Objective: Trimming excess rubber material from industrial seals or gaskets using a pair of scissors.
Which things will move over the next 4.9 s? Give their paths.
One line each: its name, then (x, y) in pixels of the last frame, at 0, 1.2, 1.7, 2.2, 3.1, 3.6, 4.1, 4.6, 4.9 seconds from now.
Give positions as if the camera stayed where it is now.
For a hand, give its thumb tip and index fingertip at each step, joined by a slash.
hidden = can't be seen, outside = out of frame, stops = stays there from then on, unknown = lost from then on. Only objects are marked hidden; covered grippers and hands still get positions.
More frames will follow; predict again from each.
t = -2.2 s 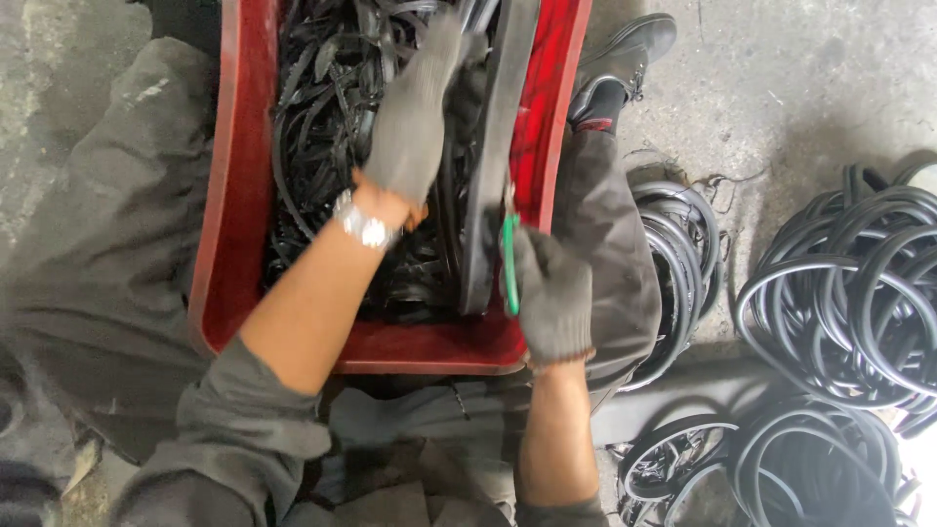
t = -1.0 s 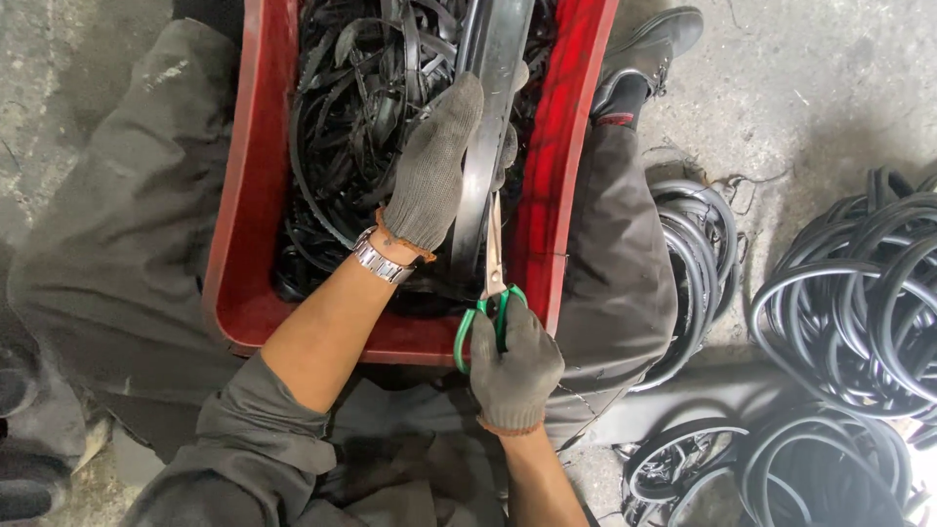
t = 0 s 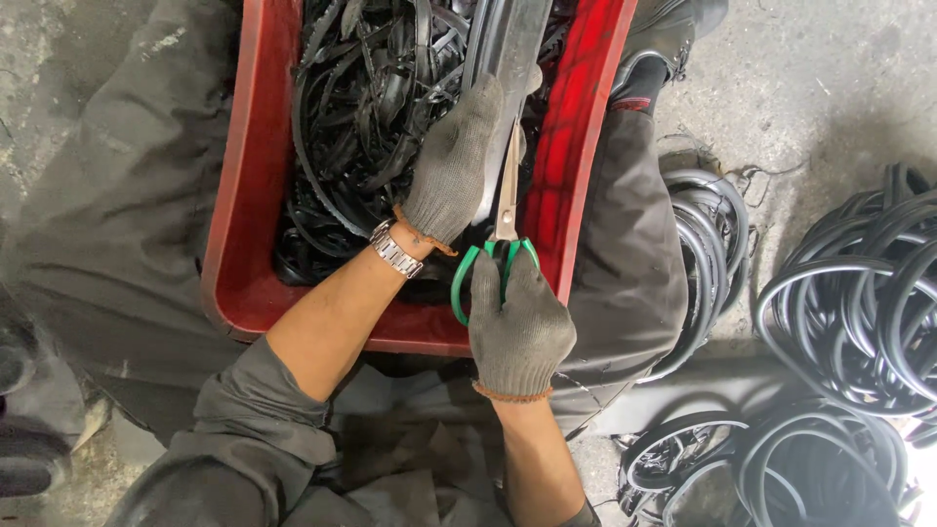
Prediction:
green-handled scissors: (505, 230) (520, 315) (522, 361) (526, 327) (579, 170) (572, 241) (522, 292) (509, 312) (504, 318)
black rubber gasket ring: (508, 95) (500, 153) (503, 168) (506, 168) (516, 173) (536, 127) (483, 155) (472, 158) (468, 160)
left hand: (488, 104)/(512, 113) (495, 132)/(526, 137) (483, 157)/(526, 162) (495, 163)/(529, 165) (516, 194)/(546, 157) (551, 159)/(557, 139) (463, 107)/(518, 114) (450, 126)/(505, 115) (443, 128)/(501, 118)
right hand: (485, 252)/(507, 249) (520, 347)/(537, 318) (506, 392)/(538, 370) (504, 355)/(539, 353) (565, 205)/(584, 202) (575, 255)/(571, 243) (524, 321)/(529, 302) (498, 341)/(519, 325) (494, 349)/(515, 332)

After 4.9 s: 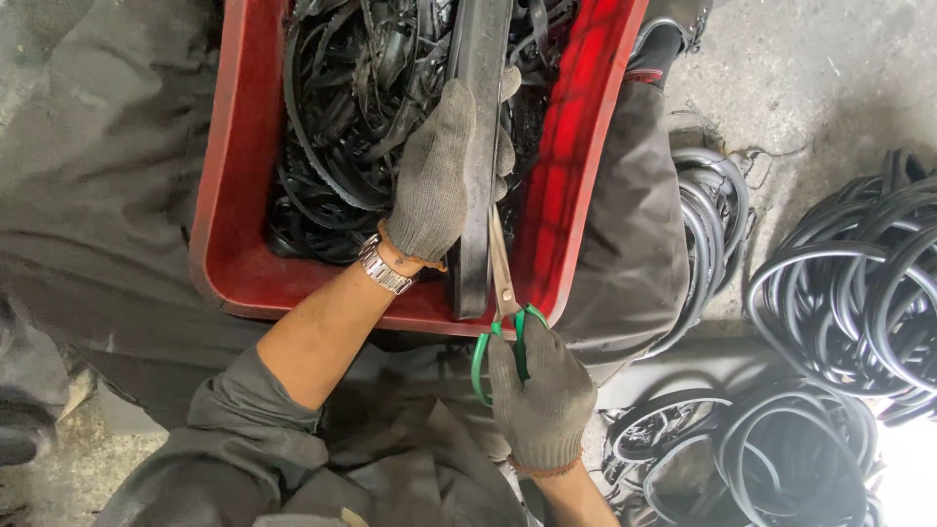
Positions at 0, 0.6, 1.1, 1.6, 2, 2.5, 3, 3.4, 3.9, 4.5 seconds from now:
green-handled scissors: (507, 303) (498, 271) (521, 186) (562, 227) (542, 265) (506, 263) (502, 247) (517, 217) (504, 244) (544, 190)
black rubber gasket ring: (477, 132) (479, 114) (499, 116) (498, 116) (545, 50) (501, 60) (510, 67) (518, 70) (504, 70) (538, 70)
left hand: (453, 95)/(513, 86) (457, 107)/(508, 106) (482, 129)/(524, 114) outside outside (481, 2)/(523, 34) (489, 59)/(516, 70) (497, 62)/(525, 79) (485, 37)/(517, 66) (515, 93)/(525, 65)
right hand: (495, 334)/(518, 317) (479, 303)/(509, 304) (499, 219)/(531, 219) (556, 257)/(568, 239) (537, 293)/(547, 268) (486, 290)/(513, 272) (480, 273)/(514, 260) (495, 242)/(521, 235) (489, 269)/(514, 253) (522, 212)/(546, 220)

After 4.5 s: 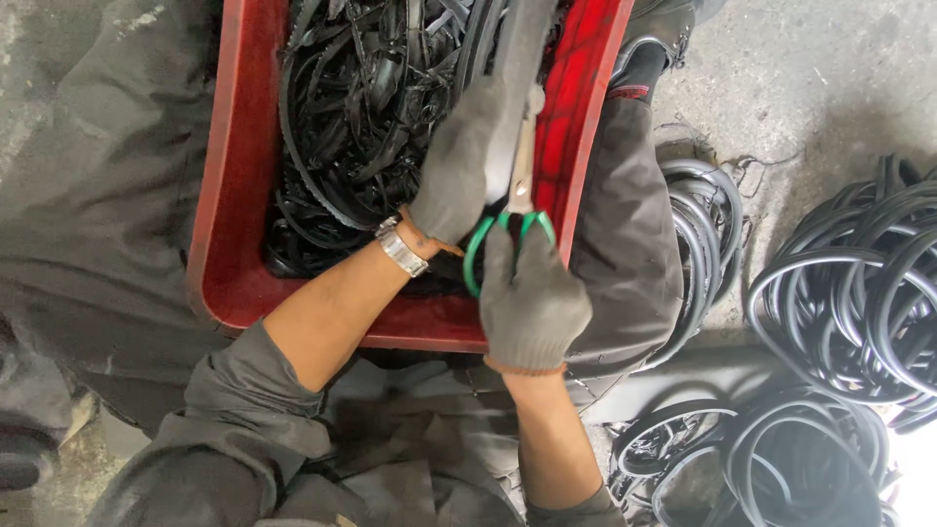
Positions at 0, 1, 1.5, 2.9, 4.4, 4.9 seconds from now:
green-handled scissors: (520, 199) (488, 266) (493, 245) (518, 181) (523, 251) (497, 278)
black rubber gasket ring: (511, 88) (490, 98) (497, 99) (500, 99) (566, 70) (482, 98)
left hand: (489, 110)/(499, 84) (469, 94)/(493, 88) (469, 110)/(486, 82) (481, 112)/(495, 94) (556, 24)/outside (454, 8)/(518, 37)
right hand: (500, 221)/(524, 228) (472, 292)/(496, 275) (471, 271)/(499, 265) (497, 206)/(517, 208) (522, 265)/(508, 256) (485, 305)/(500, 284)

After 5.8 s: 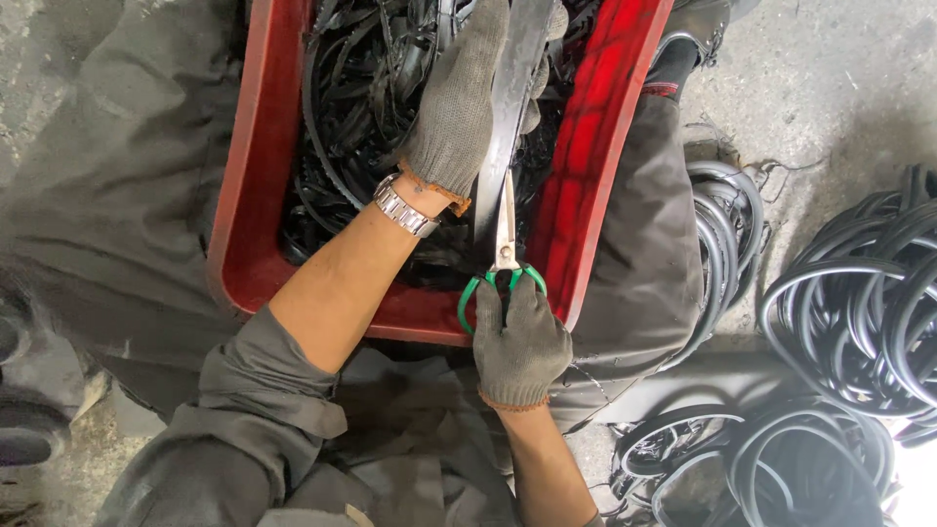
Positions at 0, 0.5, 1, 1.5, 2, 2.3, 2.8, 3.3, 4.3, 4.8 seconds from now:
green-handled scissors: (505, 259) (513, 247) (508, 254) (513, 232) (551, 178) (564, 189) (532, 263) (523, 307) (565, 261) (532, 294)
black rubber gasket ring: (511, 95) (514, 96) (513, 97) (520, 89) (539, 93) (540, 107) (535, 113) (547, 119) (534, 137) (543, 139)
left hand: (491, 7)/(546, 32) (494, 18)/(547, 31) (492, 26)/(541, 30) (494, 66)/(520, 48) (518, 99)/(531, 71) (507, 64)/(540, 56) (511, 76)/(548, 90) (527, 133)/(571, 128) (507, 167)/(546, 158) (519, 177)/(552, 156)
right hand: (483, 282)/(518, 278) (491, 271)/(521, 264) (484, 279)/(516, 280) (487, 257)/(517, 265) (522, 207)/(545, 223) (554, 220)/(560, 214) (529, 288)/(535, 272) (505, 333)/(526, 324) (553, 291)/(561, 274) (514, 316)/(534, 310)

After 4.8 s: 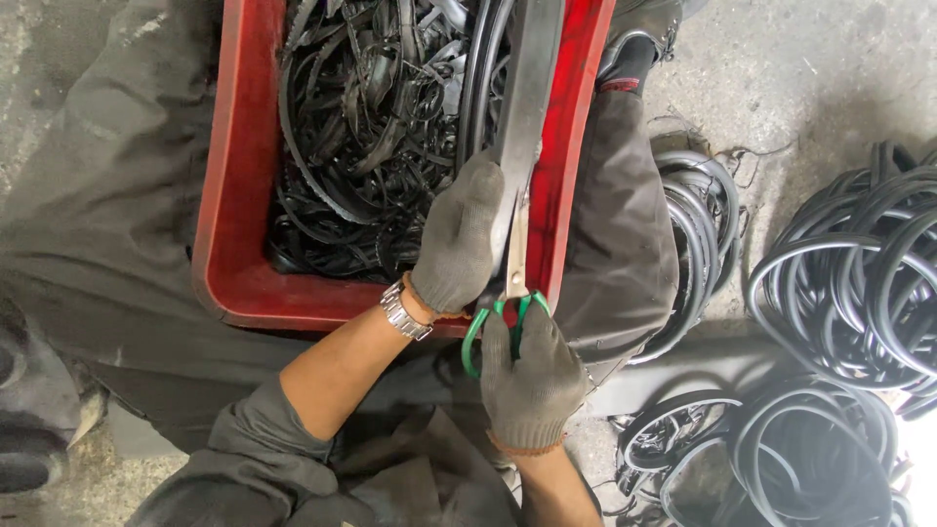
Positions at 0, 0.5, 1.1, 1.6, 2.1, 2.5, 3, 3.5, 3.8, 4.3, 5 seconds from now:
green-handled scissors: (515, 285) (558, 228) (527, 287) (499, 290) (507, 257) (539, 254) (515, 266) (558, 272) (570, 249) (578, 222) (557, 251)
black rubber gasket ring: (514, 132) (534, 137) (546, 110) (501, 115) (496, 124) (509, 128) (456, 120) (512, 163) (525, 159) (531, 154) (512, 141)
left hand: (491, 170)/(526, 149) (510, 198)/(537, 186) (529, 14)/(575, 9) (483, 52)/(540, 44) (485, 72)/(518, 79) (494, 99)/(541, 85) (396, 94)/(455, 92) (489, 182)/(524, 163) (521, 207)/(531, 196) (535, 213)/(546, 195) outside
right hand: (498, 308)/(518, 301) (539, 262)/(555, 250) (520, 314)/(523, 300) (478, 317)/(506, 313) (490, 279)/(515, 286) (535, 281)/(543, 266) (509, 294)/(521, 277) (550, 302)/(560, 281) (565, 281)/(582, 267) (567, 255)/(585, 262) (556, 280)/(559, 274)

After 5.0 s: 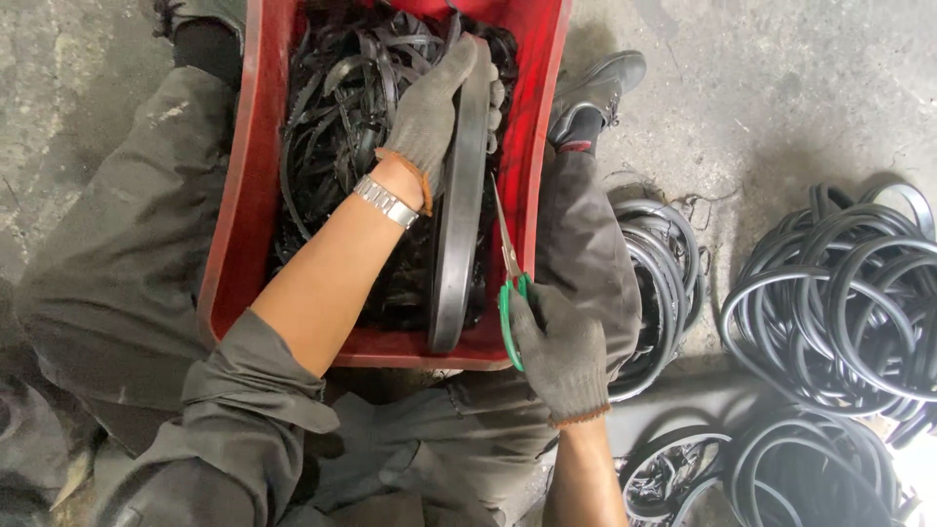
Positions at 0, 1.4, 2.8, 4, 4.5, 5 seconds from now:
green-handled scissors: (512, 271) (490, 288) (537, 229) (662, 268) (644, 231) outside
black rubber gasket ring: (466, 183) (482, 162) (460, 159) hidden (555, 282) outside
left hand: (460, 43)/(489, 74) (470, 173)/(493, 181) (463, 180)/(479, 161) unknown
right hand: (513, 294)/(519, 293) (473, 313)/(498, 322) (517, 237)/(509, 254) (622, 261)/(623, 277) (603, 268)/(565, 265) outside

